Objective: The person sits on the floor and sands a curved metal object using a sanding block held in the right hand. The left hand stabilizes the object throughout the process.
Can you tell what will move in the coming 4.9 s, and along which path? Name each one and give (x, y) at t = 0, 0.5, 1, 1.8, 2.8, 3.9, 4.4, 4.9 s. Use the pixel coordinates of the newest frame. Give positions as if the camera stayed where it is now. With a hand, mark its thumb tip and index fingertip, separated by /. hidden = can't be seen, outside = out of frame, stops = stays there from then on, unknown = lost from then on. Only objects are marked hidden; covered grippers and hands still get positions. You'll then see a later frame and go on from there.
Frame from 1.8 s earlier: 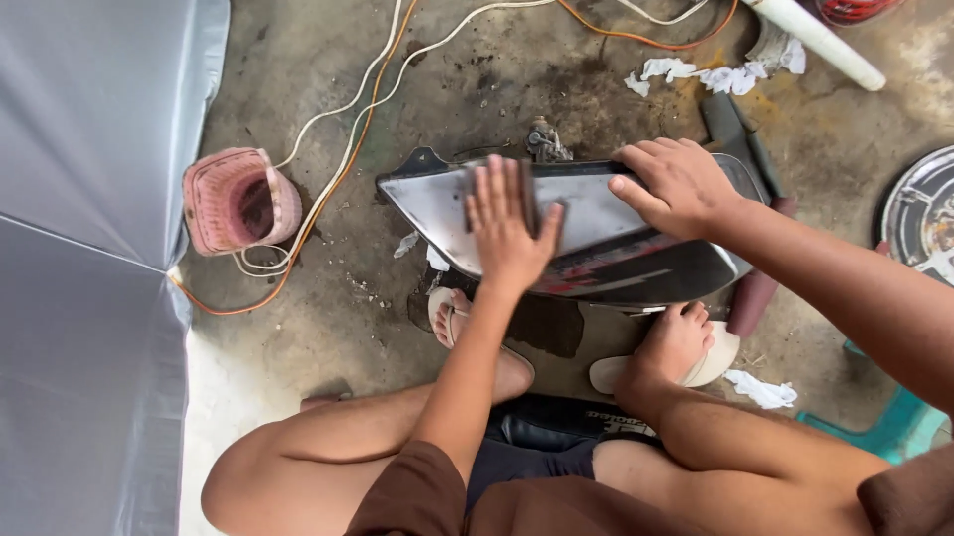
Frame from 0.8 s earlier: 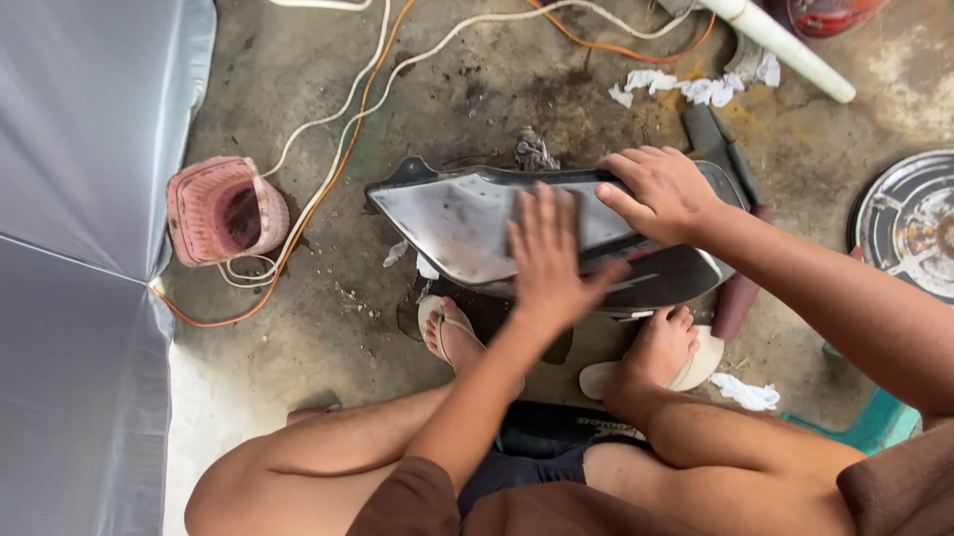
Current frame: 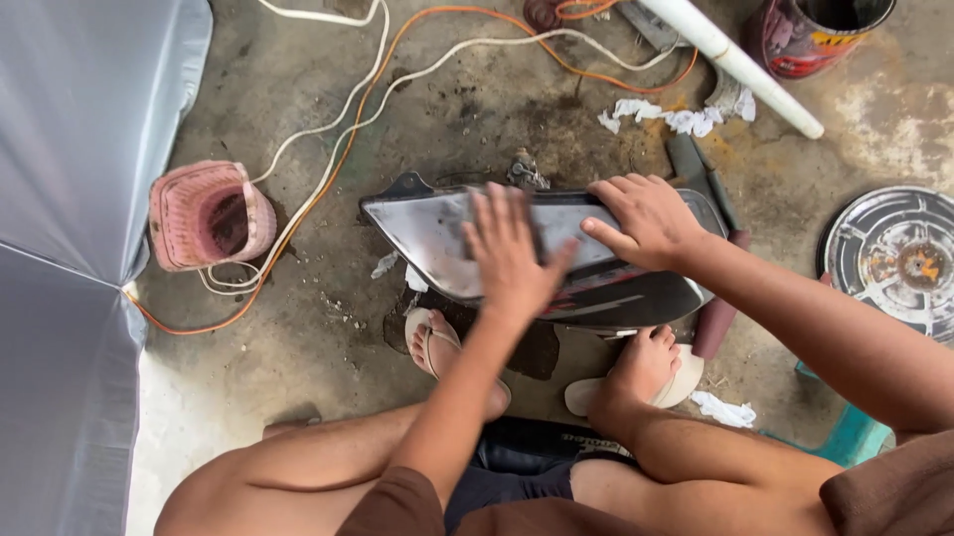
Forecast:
dark sanding pad: (501, 222) (513, 227) (527, 238) (459, 219) (513, 235) (449, 204) (476, 219) (520, 236)
left hand: (580, 239)/(517, 186) (591, 255)/(526, 194) (604, 272)/(547, 205) (531, 235)/(476, 187) (586, 265)/(537, 199) (511, 218)/(467, 174) (548, 232)/(497, 182) (591, 262)/(545, 199)

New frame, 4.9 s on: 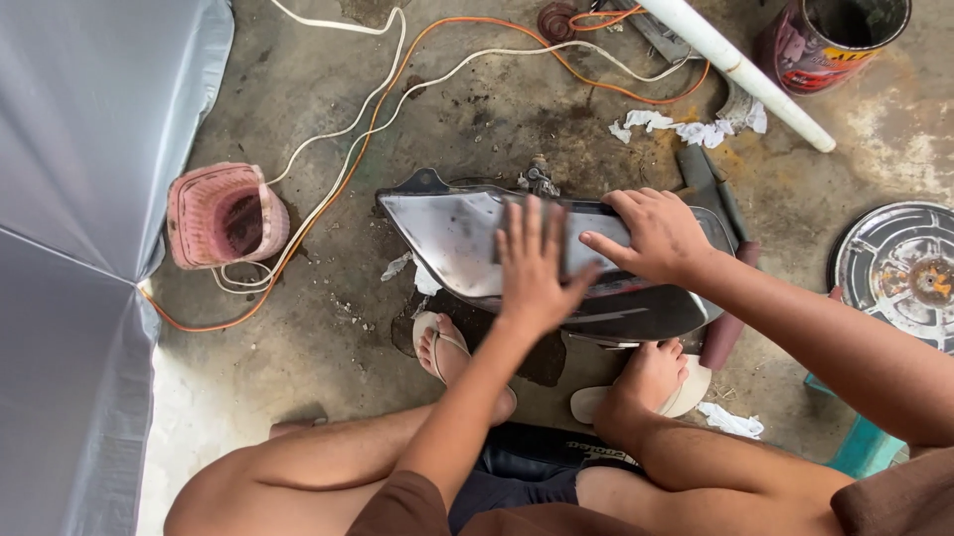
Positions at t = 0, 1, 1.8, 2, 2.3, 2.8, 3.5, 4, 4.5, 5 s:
dark sanding pad: (534, 238) (541, 236) (518, 229) (501, 225) (542, 238) (540, 233) (534, 246) (506, 241) (468, 219) (526, 241)
left hand: (602, 266)/(560, 202) (609, 281)/(572, 213) (591, 252)/(546, 192) (559, 244)/(527, 193) (610, 280)/(575, 216) (602, 270)/(573, 205) (603, 293)/(568, 220) (564, 274)/(537, 214) (524, 234)/(489, 189) (591, 276)/(558, 214)

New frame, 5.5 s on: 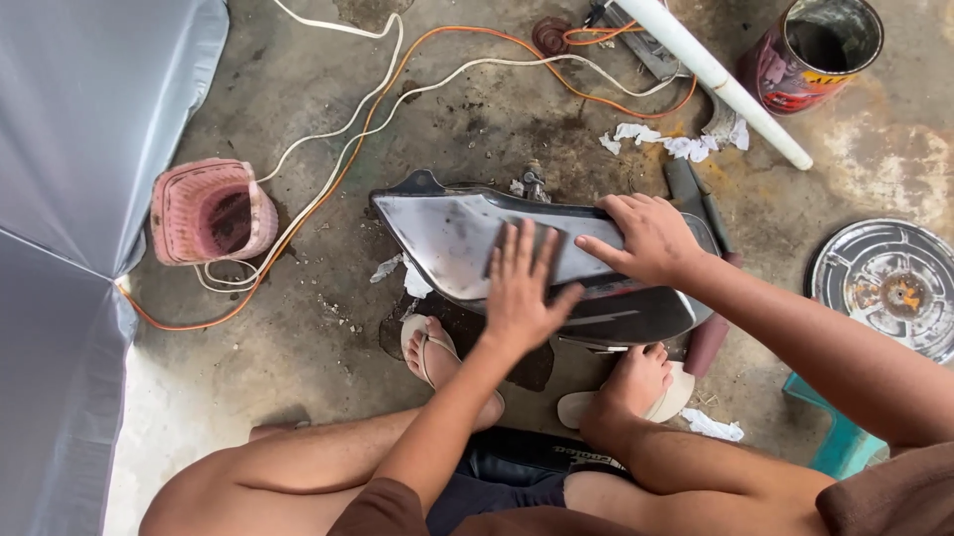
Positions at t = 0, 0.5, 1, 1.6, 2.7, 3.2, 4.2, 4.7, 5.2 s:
dark sanding pad: (525, 256) (470, 225) (511, 248) (516, 254) (507, 252) (509, 248) stops
left hand: (583, 287)/(552, 228) (531, 240)/(489, 194) (583, 277)/(537, 218) (574, 285)/(541, 226) (575, 287)/(533, 225) (576, 284)/(534, 217) stops

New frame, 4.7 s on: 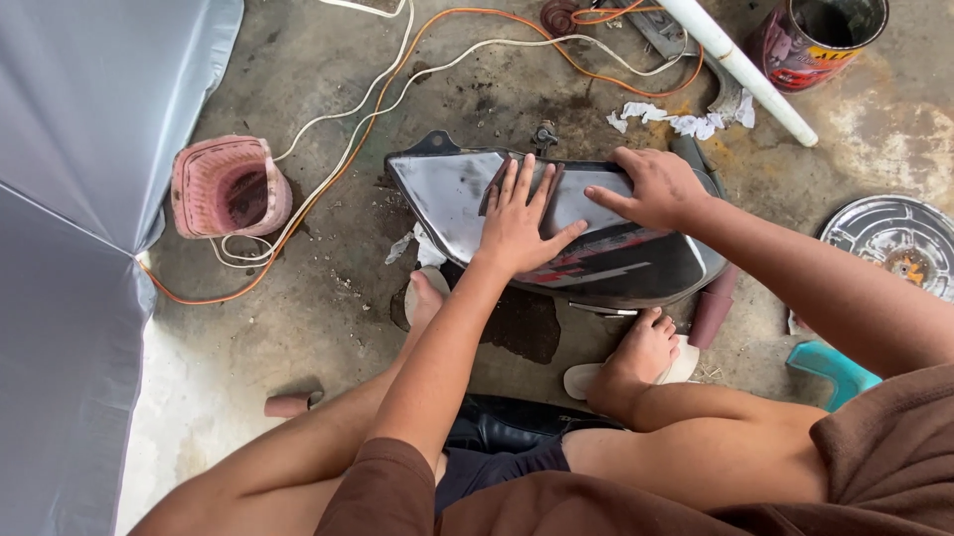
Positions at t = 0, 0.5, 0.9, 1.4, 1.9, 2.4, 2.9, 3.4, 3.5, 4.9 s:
dark sanding pad: (522, 191) (522, 192) (511, 186) (477, 178) (502, 187) (530, 204) (505, 193) (459, 185) (446, 179) (490, 198)
left hand: (583, 225)/(550, 165) (581, 227)/(549, 169) (568, 206)/(539, 157) (535, 202)/(506, 149) (569, 218)/(531, 156) (593, 249)/(561, 179) (563, 226)/(536, 162) (510, 195)/(477, 150) (515, 191)/(468, 149) (549, 210)/(514, 163)

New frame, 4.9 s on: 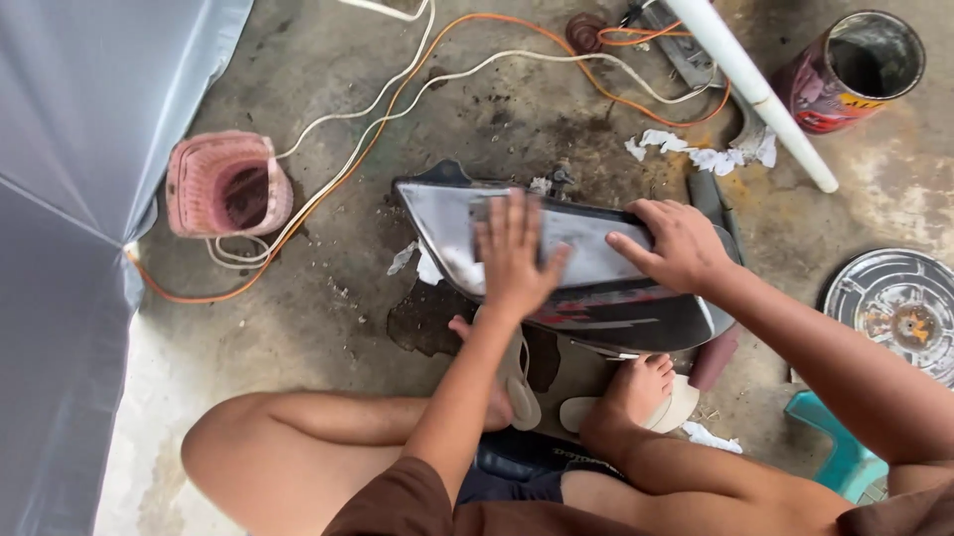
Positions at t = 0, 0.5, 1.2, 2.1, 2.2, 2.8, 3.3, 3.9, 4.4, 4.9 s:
dark sanding pad: (508, 231) (529, 229) (489, 214) (507, 216) (536, 235) (546, 241) (527, 220) (499, 206) (534, 237) (520, 229)
left hand: (568, 248)/(537, 198) (595, 253)/(562, 196) (557, 225)/(513, 175) (571, 234)/(535, 181) (604, 273)/(572, 208) (603, 289)/(582, 220) (588, 253)/(558, 192) (573, 229)/(520, 170) (610, 278)/(563, 206) (588, 255)/(546, 195)

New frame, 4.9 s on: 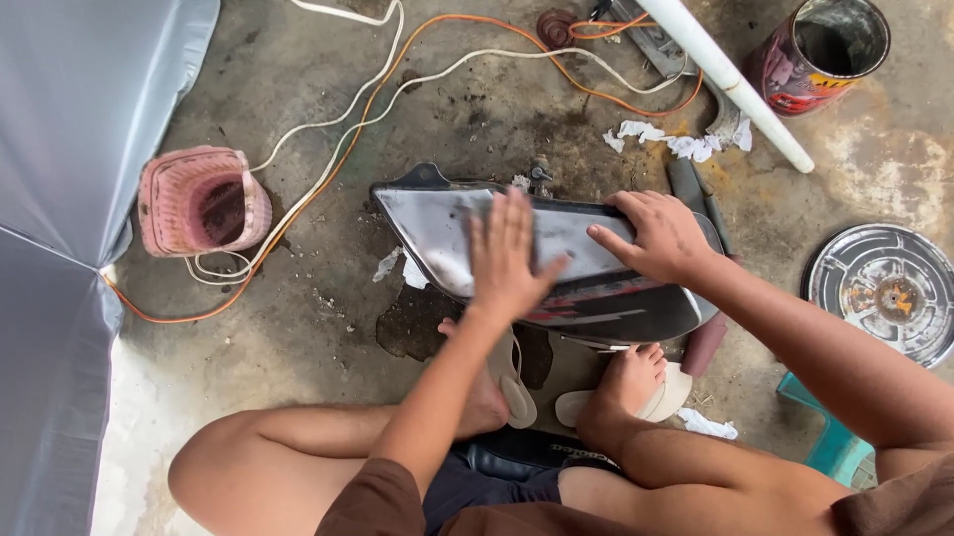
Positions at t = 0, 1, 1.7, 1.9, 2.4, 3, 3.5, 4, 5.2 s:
dark sanding pad: (501, 232) (523, 240) (474, 223) (527, 245) (540, 247) (486, 226) (465, 216) (465, 212) (530, 267)
left hand: (570, 255)/(526, 196) (597, 279)/(554, 203) (539, 235)/(497, 183) (600, 282)/(559, 209) (611, 300)/(576, 220) (551, 247)/(513, 190) (530, 227)/(485, 177) (529, 227)/(485, 177) (598, 319)/(563, 246)

